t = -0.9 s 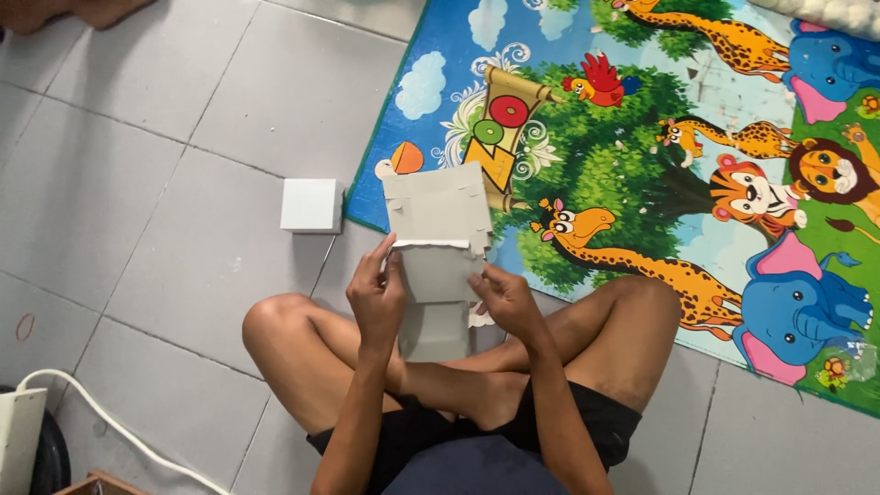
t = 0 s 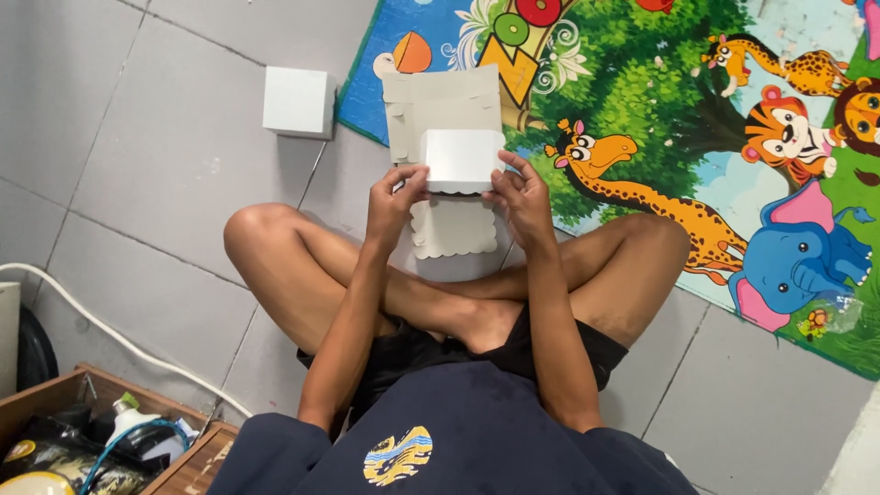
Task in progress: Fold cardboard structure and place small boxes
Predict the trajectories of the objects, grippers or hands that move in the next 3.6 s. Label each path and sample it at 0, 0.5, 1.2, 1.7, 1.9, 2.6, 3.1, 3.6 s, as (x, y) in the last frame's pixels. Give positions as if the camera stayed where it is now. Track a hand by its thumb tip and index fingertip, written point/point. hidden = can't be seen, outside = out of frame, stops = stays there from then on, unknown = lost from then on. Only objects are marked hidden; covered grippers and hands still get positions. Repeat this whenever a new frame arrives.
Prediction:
small white cardboard box: (462, 161) (454, 169) (446, 171) (458, 161) (455, 157) (203, 78) (236, 90) (239, 87)
left hand: (422, 174)/(425, 170) (437, 189)/(421, 173) (428, 194)/(403, 182) (444, 183)/(423, 160) (441, 176)/(418, 151) (177, 92)/(160, 100) (225, 111)/(197, 94) (281, 86)/(227, 62)
right hand: (495, 173)/(501, 155) (483, 178)/(494, 163) (473, 181)/(485, 169) (476, 185)/(478, 181) (482, 184)/(481, 176) (486, 184)/(485, 172) stops

